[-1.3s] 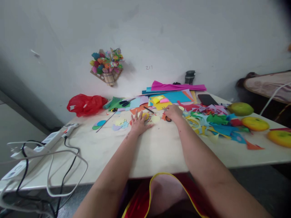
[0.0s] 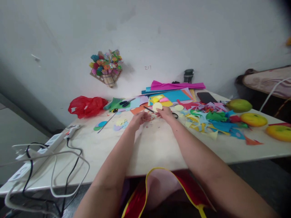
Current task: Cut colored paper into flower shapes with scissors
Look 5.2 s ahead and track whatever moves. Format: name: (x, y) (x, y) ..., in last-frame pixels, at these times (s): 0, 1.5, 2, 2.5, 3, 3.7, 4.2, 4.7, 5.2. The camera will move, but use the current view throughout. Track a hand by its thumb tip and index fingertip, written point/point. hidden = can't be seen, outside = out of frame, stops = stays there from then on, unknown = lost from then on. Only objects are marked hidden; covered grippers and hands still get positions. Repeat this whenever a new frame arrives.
pale yellow paper circle: (157, 107) (145, 107) (147, 107) (143, 109) (150, 110) (144, 114) stops
left hand: (146, 109)/(148, 114) (134, 110)/(137, 113) (133, 110)/(137, 113) (149, 120)/(141, 113) (148, 116)/(145, 115) (146, 114)/(143, 118) stops
right hand: (156, 109)/(155, 110) (147, 108)/(145, 110) (148, 108)/(145, 109) (145, 108)/(145, 111) (152, 109)/(156, 113) (162, 107)/(162, 109) (165, 117)/(164, 111) (169, 117)/(164, 111) (169, 116)/(166, 115)

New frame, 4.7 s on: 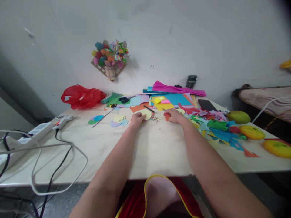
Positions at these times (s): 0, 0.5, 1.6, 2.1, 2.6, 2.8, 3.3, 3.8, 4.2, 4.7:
orange paper flower cutout: (167, 116) (167, 116) (157, 111) (150, 117) stops
right hand: (169, 120)/(165, 113) (169, 119)/(166, 117) (156, 109)/(160, 111) (149, 115)/(152, 116) (149, 115)/(152, 116) (149, 115)/(152, 116) (153, 108)/(152, 113) (148, 115)/(153, 117) stops

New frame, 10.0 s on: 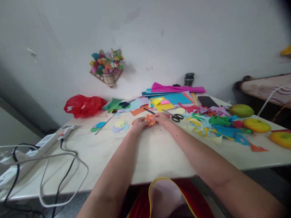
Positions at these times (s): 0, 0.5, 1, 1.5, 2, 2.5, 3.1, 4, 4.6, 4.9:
black-handled scissors: (174, 116) (174, 116) (174, 116) (174, 116) (173, 116) (172, 115) (171, 113) (156, 114) (155, 116) (154, 118)
orange paper flower cutout: (151, 120) (150, 120) (150, 119) (150, 118) (148, 119) (147, 119) (145, 117) (146, 118) (145, 117) (143, 117)
left hand: (153, 121)/(146, 122) (152, 121)/(147, 122) (148, 113)/(148, 119) (152, 119)/(150, 119) (151, 118)/(149, 119) (150, 118)/(147, 119) (148, 116)/(146, 117) (146, 118)/(146, 116) (146, 117)/(146, 117) (144, 117)/(143, 116)
right hand: (148, 118)/(154, 119) (147, 118)/(154, 119) (148, 116)/(154, 118) (148, 116)/(154, 118) (164, 110)/(164, 112) (173, 116)/(175, 112) (174, 115)/(174, 112) (151, 115)/(154, 114) (151, 117)/(154, 120) (150, 119)/(152, 122)

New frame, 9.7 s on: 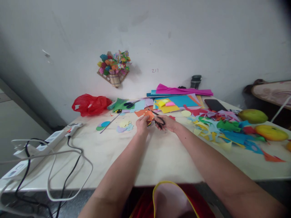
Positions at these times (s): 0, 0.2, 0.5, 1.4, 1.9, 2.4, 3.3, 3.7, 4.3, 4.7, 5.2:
black-handled scissors: (156, 119) (156, 119) (156, 119) (156, 119) (155, 120) (157, 118) (159, 117) (158, 117) (158, 117) (162, 112) (160, 115)
orange paper flower cutout: (149, 116) (149, 116) (149, 116) (149, 116) (148, 116) (149, 116) (151, 118) (151, 117) (151, 117) (152, 120) (157, 125)
left hand: (149, 116)/(148, 117) (149, 116)/(148, 117) (149, 115)/(148, 118) (150, 114)/(148, 118) (149, 115)/(148, 118) (149, 116)/(148, 118) (151, 117)/(151, 116) (151, 117)/(150, 115) (151, 117)/(150, 115) (153, 119)/(151, 120) (158, 125)/(156, 125)
right hand: (152, 118)/(155, 123) (152, 118)/(155, 123) (151, 118)/(155, 123) (150, 120)/(155, 123) (149, 121)/(155, 123) (151, 120)/(155, 122) (154, 119)/(159, 123) (153, 119)/(158, 122) (153, 120)/(157, 122) (157, 119)/(160, 116) (158, 122)/(156, 115)

